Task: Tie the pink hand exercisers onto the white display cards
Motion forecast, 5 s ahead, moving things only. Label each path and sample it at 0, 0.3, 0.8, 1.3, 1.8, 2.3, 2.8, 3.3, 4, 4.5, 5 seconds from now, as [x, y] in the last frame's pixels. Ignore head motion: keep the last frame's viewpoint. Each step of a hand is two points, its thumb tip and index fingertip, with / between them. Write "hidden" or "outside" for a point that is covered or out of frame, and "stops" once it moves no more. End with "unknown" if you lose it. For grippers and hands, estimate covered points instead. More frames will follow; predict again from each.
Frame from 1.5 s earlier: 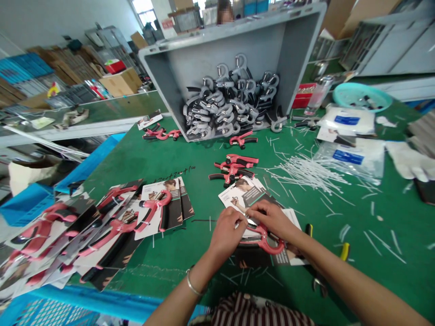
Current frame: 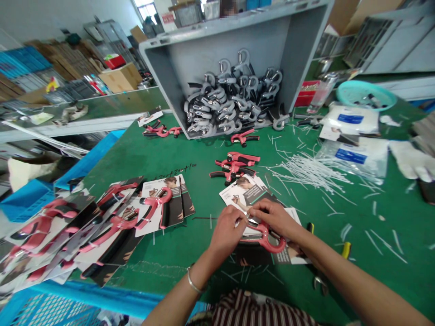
pink hand exerciser on display card: [265, 240] [265, 240] [268, 240] [270, 241] [270, 245] [270, 247] [267, 245] [266, 244] [271, 242] [247, 241] [266, 258]
yellow and black cutting pliers: [322, 263] [322, 263] [322, 263] [322, 263] [322, 263] [322, 263] [322, 263] [322, 263] [326, 275] [312, 236] [323, 243]
left hand: [246, 219]/[248, 225] [246, 219]/[248, 224] [248, 219]/[249, 223] [251, 220]/[251, 226] [250, 216]/[251, 218] [246, 219]/[248, 221] [242, 220]/[243, 224] [236, 222]/[235, 229] [243, 226]/[237, 225] [211, 236]/[216, 233] [253, 243]/[257, 241]
right hand: [251, 211]/[251, 215] [251, 212]/[251, 216] [253, 213]/[254, 215] [252, 217]/[253, 215] [252, 210]/[254, 214] [250, 213]/[252, 219] [253, 213]/[250, 212] [254, 212]/[249, 213] [331, 269]/[305, 237] [320, 244]/[317, 221] [331, 246]/[318, 223]

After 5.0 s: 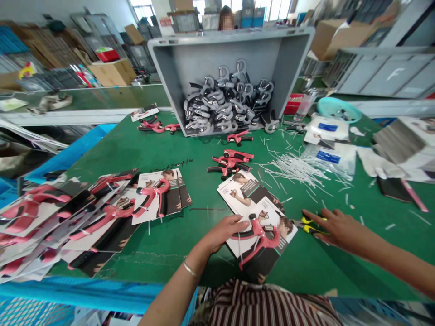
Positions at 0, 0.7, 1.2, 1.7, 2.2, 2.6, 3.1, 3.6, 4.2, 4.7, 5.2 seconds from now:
pink hand exerciser on display card: [261, 237] [260, 224] [265, 229] [261, 227] [260, 226] [259, 225] [259, 226] [260, 226] [261, 229] [268, 225] [228, 156]
yellow and black cutting pliers: [307, 225] [294, 219] [304, 226] [295, 253] [291, 262] [279, 248] [278, 246] [279, 246] [279, 250] [288, 252] [263, 243]
left hand: [249, 225]/[253, 224] [248, 225]/[249, 221] [250, 228]/[250, 225] [249, 225]/[249, 223] [248, 224]/[248, 221] [248, 225]/[249, 221] [247, 225]/[249, 221] [248, 225]/[249, 222] [248, 225]/[250, 223] [252, 219]/[253, 219] [225, 164]/[225, 169]
right hand: [314, 230]/[303, 211] [295, 219]/[288, 223] [307, 243]/[295, 234] [307, 272]/[297, 271] [310, 283]/[297, 284] [297, 267]/[285, 267] [293, 259]/[287, 264] [290, 259]/[285, 265] [286, 263]/[285, 267] [294, 265]/[289, 264] [273, 249]/[264, 245]

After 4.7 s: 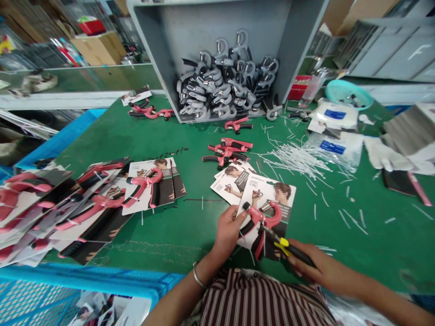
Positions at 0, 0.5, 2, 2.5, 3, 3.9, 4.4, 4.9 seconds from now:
pink hand exerciser on display card: [264, 217] [224, 145] [216, 161] [228, 166] [109, 175] [125, 182] stops
yellow and black cutting pliers: [282, 244] [256, 236] [237, 210] [243, 212] [282, 205] [289, 207] stops
printed white display card: [233, 185] [233, 185] [233, 185] [233, 185] [233, 185] [254, 189] [247, 192] [227, 213]
white zip tie: hidden hidden hidden hidden hidden [277, 166] [278, 167] [244, 197]
left hand: [247, 211]/[248, 211] [219, 153]/[219, 158] [208, 174]/[208, 173] [212, 176]/[214, 176] [90, 174]/[80, 171] [223, 181]/[222, 184] [224, 180]/[223, 180] [210, 198]/[210, 197]
right hand: [288, 258]/[282, 256] [266, 243]/[258, 238] [233, 222]/[230, 220] [238, 223]/[236, 213] [284, 220]/[284, 210] [278, 170]/[278, 172] [278, 175]/[277, 179] [238, 200]/[237, 201]

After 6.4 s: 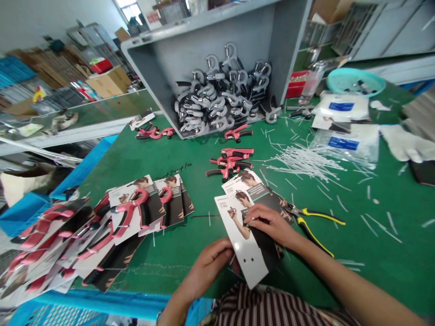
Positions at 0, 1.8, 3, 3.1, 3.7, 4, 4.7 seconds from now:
printed white display card: [249, 235] [248, 241] [244, 251] [244, 251] [246, 237] [244, 235] [240, 227]
white zip tie: [251, 220] [251, 227] [244, 228] [244, 229] [247, 222] stops
left hand: [234, 251]/[245, 248] [241, 239]/[250, 238] [237, 248]/[248, 247] [238, 248]/[249, 247] [244, 234]/[248, 237] [243, 236]/[248, 237] [244, 233]/[248, 229]
right hand: [251, 223]/[245, 223] [253, 231]/[249, 226] [249, 228]/[242, 228] [250, 228]/[242, 228] [254, 227]/[247, 220] [249, 229]/[245, 224] [248, 230]/[246, 223]

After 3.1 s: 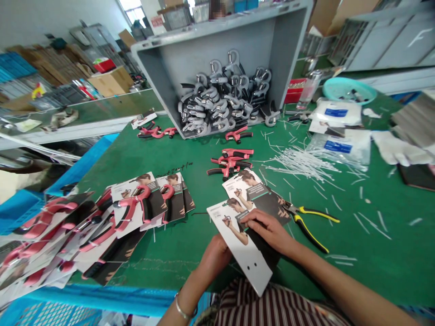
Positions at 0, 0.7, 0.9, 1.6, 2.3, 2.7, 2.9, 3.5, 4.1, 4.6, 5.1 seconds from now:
printed white display card: [245, 243] [246, 230] [245, 228] [241, 221] [237, 225] [243, 226] [250, 225] [243, 214] [265, 240] [265, 243] [266, 249]
white zip tie: [245, 224] [248, 217] [247, 221] [246, 219] [246, 225] [252, 227] [261, 222] [245, 218] [256, 247] [255, 250] [256, 251]
white zip tie: hidden hidden hidden hidden hidden hidden hidden [283, 165] [299, 192] [293, 193] [274, 199]
left hand: [238, 243]/[248, 241] [244, 229]/[248, 232] [243, 231]/[248, 232] [244, 227]/[248, 224] [238, 227]/[238, 217] [231, 224]/[231, 218] [239, 224]/[239, 219] [224, 217]/[223, 209] [244, 223]/[243, 221] [246, 224]/[244, 223] [248, 225]/[246, 225]
right hand: [250, 222]/[243, 223] [254, 222]/[247, 215] [249, 224]/[245, 219] [249, 225]/[247, 218] [244, 225]/[244, 227] [260, 234]/[261, 238] [277, 227]/[273, 223] [284, 166]/[285, 168] [293, 180]/[292, 186] [288, 180]/[288, 185] [274, 193]/[273, 197]

